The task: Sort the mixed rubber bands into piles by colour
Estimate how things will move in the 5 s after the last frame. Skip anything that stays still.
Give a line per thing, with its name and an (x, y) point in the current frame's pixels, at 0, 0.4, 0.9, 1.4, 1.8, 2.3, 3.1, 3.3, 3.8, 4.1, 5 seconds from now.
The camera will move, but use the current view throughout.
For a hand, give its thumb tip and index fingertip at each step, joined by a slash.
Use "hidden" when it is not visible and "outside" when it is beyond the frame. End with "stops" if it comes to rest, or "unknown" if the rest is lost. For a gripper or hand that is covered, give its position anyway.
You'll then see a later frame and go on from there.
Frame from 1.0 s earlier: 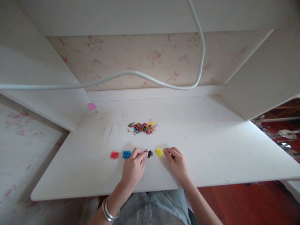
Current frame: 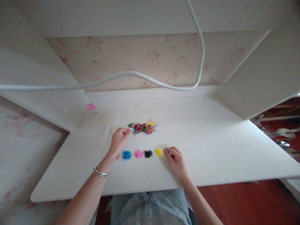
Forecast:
black rubber band: (131, 130) (140, 149) (148, 152) hidden hidden hidden hidden hidden hidden hidden hidden
pink rubber band: (134, 137) (134, 137) (134, 137) (134, 137) (134, 137) (131, 139) (135, 154) (136, 155) hidden hidden hidden
left hand: (130, 130)/(130, 130) (139, 153)/(141, 150) (146, 158)/(149, 154) (129, 158)/(129, 154) (110, 164)/(109, 163) (111, 165)/(110, 164) (113, 165)/(112, 164) (112, 165)/(113, 164) (112, 165)/(113, 164) (114, 158)/(115, 157) (126, 132)/(127, 132)
right hand: (166, 150)/(163, 152) (165, 151)/(162, 152) (166, 151)/(162, 152) (165, 151)/(162, 152) (145, 146)/(143, 149) (132, 138)/(133, 141) (137, 156)/(135, 156) (137, 156)/(136, 157) (153, 147)/(151, 146) (171, 145)/(170, 146) (172, 145)/(169, 146)

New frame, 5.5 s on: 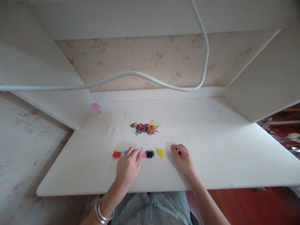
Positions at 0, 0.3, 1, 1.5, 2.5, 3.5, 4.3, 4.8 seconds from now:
black rubber band: (142, 149) (149, 152) hidden hidden hidden hidden hidden hidden
blue rubber band: hidden hidden (157, 131) (157, 131) (157, 131) (157, 132) (158, 130) (126, 155)
left hand: (141, 153)/(141, 152) (148, 156)/(149, 155) (143, 156)/(143, 153) (141, 155)/(141, 154) (135, 159)/(137, 155) (100, 165)/(99, 162) stops
right hand: (173, 147)/(170, 148) (173, 147)/(170, 148) (173, 147)/(170, 148) (173, 147)/(170, 148) (173, 147)/(170, 148) (159, 135)/(157, 133) (162, 131)/(161, 132) (129, 155)/(129, 157)

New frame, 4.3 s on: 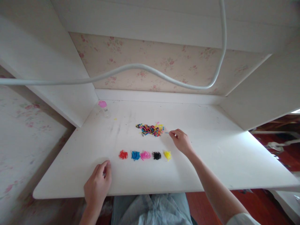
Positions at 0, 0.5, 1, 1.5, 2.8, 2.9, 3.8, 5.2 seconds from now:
blue rubber band: (167, 133) (138, 156) (138, 156) hidden hidden hidden hidden hidden
black rubber band: hidden hidden hidden (143, 134) (145, 134) (145, 135) (160, 154) hidden
left hand: (109, 166)/(108, 162) (109, 166)/(108, 163) (109, 166)/(108, 163) (112, 161)/(112, 160) (142, 136)/(140, 138) (142, 138)/(141, 139) (159, 156)/(157, 159) (118, 166)/(115, 168)
right hand: (171, 133)/(169, 135) (140, 156)/(138, 158) (140, 157)/(140, 159) (159, 162)/(155, 163) (190, 167)/(187, 167) (188, 167)/(184, 167) (186, 170)/(182, 169) (151, 135)/(150, 137)

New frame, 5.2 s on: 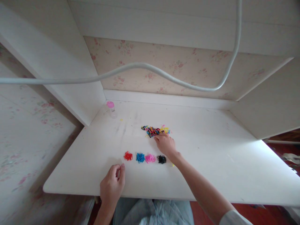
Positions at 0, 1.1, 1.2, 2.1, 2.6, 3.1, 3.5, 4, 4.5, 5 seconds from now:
yellow rubber band: (154, 137) (176, 159) (176, 160) hidden hidden hidden hidden hidden hidden hidden
yellow rubber band: hidden hidden hidden (146, 136) (166, 155) (176, 160) (175, 160) hidden hidden hidden
pink rubber band: hidden hidden hidden hidden hidden hidden hidden hidden (171, 133) (168, 148)
left hand: (123, 167)/(120, 169) (128, 166)/(125, 167) (131, 162)/(128, 163) (145, 137)/(144, 139) (165, 157)/(164, 158) (176, 162)/(174, 164) (176, 164)/(174, 166) (134, 161)/(130, 169) (128, 165)/(124, 176) (128, 166)/(125, 176)
right hand: (156, 137)/(156, 140) (179, 160)/(175, 158) (179, 161)/(175, 158) (189, 162)/(183, 162) (189, 164)/(183, 164) (189, 164)/(183, 164) (188, 164)/(182, 164) (182, 148)/(179, 147) (174, 133)/(172, 134) (171, 150)/(167, 150)

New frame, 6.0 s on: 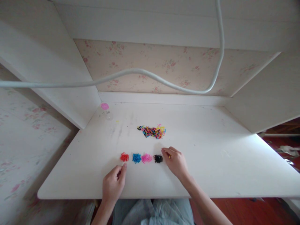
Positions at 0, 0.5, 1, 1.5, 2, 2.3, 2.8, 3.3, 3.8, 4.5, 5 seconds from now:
yellow rubber band: hidden (162, 137) (166, 139) (166, 156) (167, 157) hidden hidden hidden hidden hidden hidden
red rubber band: hidden hidden hidden hidden hidden hidden (163, 137) (166, 138) (126, 156) hidden hidden
left hand: (125, 168)/(122, 177) (125, 168)/(123, 177) (126, 168)/(123, 176) (127, 168)/(124, 176) (127, 168)/(124, 176) (128, 168)/(124, 176) (127, 168)/(124, 177) (127, 169)/(124, 176) (121, 169)/(119, 180) (128, 167)/(125, 175) (160, 146)/(158, 147)
right hand: (164, 151)/(161, 152) (164, 139)/(161, 138) (169, 138)/(167, 141) (167, 161)/(164, 159) (166, 163)/(162, 161) (169, 153)/(166, 153) (166, 138)/(163, 138) (170, 140)/(166, 141) (129, 159)/(130, 162) (165, 152)/(161, 153) (183, 152)/(179, 152)

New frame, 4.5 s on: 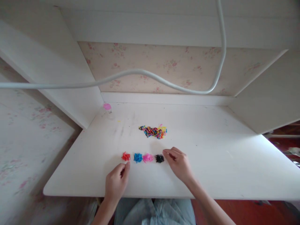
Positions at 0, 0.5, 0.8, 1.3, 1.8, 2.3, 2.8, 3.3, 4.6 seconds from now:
yellow rubber band: hidden hidden (162, 132) (162, 134) (174, 151) hidden hidden hidden hidden
blue rubber band: hidden hidden hidden hidden hidden (160, 143) (159, 140) (138, 143) hidden
left hand: (129, 166)/(126, 174) (161, 146)/(159, 147) (162, 136)/(163, 132) (162, 135)/(160, 136) (173, 148)/(171, 152) (161, 144)/(158, 144) (160, 141)/(158, 142) (138, 145)/(136, 146) (124, 165)/(122, 164)
right hand: (166, 152)/(162, 153) (185, 151)/(180, 152) (185, 151)/(180, 152) (186, 152)/(181, 152) (185, 152)/(181, 153) (185, 152)/(181, 153) (185, 152)/(180, 152) (185, 153)/(181, 153) (174, 153)/(169, 149)

